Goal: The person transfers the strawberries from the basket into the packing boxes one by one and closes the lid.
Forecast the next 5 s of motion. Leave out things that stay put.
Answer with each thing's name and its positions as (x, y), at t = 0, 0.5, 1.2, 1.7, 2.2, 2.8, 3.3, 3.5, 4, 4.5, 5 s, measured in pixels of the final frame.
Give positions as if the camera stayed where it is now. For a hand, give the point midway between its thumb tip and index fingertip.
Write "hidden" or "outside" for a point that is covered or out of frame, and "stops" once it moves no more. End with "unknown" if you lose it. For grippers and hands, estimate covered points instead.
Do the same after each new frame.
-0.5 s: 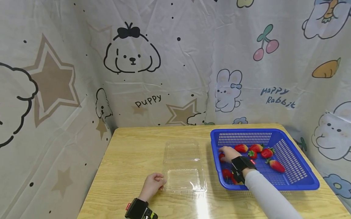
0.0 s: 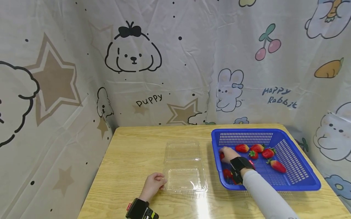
small round red fruit with thin stem: (222, 156) (222, 156) (227, 143) (210, 143) (186, 153) (174, 167) (175, 173) (177, 176) (177, 176) (180, 173) (180, 173)
right hand: (215, 155) (215, 155) (218, 143) (202, 142) (180, 152) (169, 165) (170, 172) (171, 175) (172, 175) (173, 169) (189, 137)

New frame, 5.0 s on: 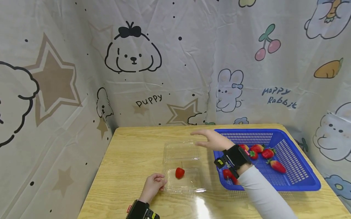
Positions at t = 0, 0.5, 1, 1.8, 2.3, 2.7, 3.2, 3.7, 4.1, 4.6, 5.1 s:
red and yellow strawberry with thin stem: (244, 147) (244, 147) (244, 147) (238, 149) (235, 153) (234, 148) (221, 133) (193, 140) (177, 158) (176, 169) (178, 173)
right hand: (189, 137) (228, 123) (235, 139) (232, 149) (229, 154) (228, 149) (213, 134) (186, 139) (171, 157) (171, 168) (174, 173)

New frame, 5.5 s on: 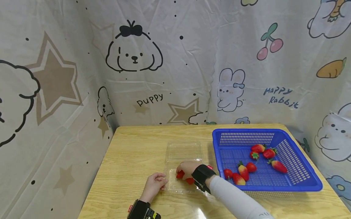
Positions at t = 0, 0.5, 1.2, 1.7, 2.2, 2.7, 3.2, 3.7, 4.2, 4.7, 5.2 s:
small round red fruit with thin stem: (228, 174) (228, 174) (228, 174) (228, 174) (228, 174) (227, 174) (226, 169) (224, 144) (200, 139) (181, 160) (178, 174)
right hand: (177, 174) (177, 169) (207, 133) (218, 152) (221, 171) (222, 174) (220, 169) (217, 143) (194, 138) (175, 160) (173, 173)

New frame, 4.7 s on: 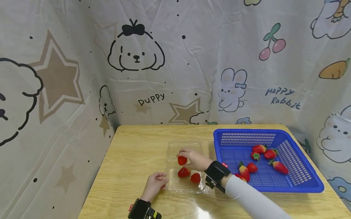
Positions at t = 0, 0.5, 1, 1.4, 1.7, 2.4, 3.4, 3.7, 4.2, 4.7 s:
small round red fruit with thin stem: (182, 160) (180, 174) (180, 178) (181, 179) (180, 183) stops
right hand: (176, 159) (174, 173) (176, 177) (175, 177) (176, 166) (207, 127) (232, 157) (235, 164) (234, 166) (233, 160)

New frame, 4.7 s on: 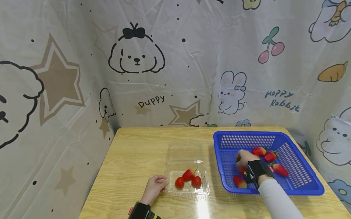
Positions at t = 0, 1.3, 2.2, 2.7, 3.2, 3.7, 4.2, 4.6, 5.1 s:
strawberry with green leaves: (242, 169) (184, 161) (180, 174) (181, 176) (185, 176) stops
right hand: (233, 162) (176, 161) (173, 172) (176, 175) (174, 166) (195, 133) (221, 143) (227, 163) (228, 172)

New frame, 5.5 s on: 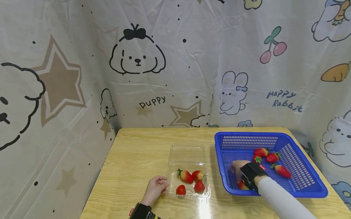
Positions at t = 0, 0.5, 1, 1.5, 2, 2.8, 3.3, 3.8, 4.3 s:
long red and yellow strawberry: (242, 184) (243, 184) (241, 181) (233, 151) (215, 134) (179, 164) (177, 176) (177, 182) (177, 186)
right hand: (231, 175) (235, 178) (234, 176) (225, 150) (208, 133) (173, 163) (171, 174) (172, 180) (171, 177)

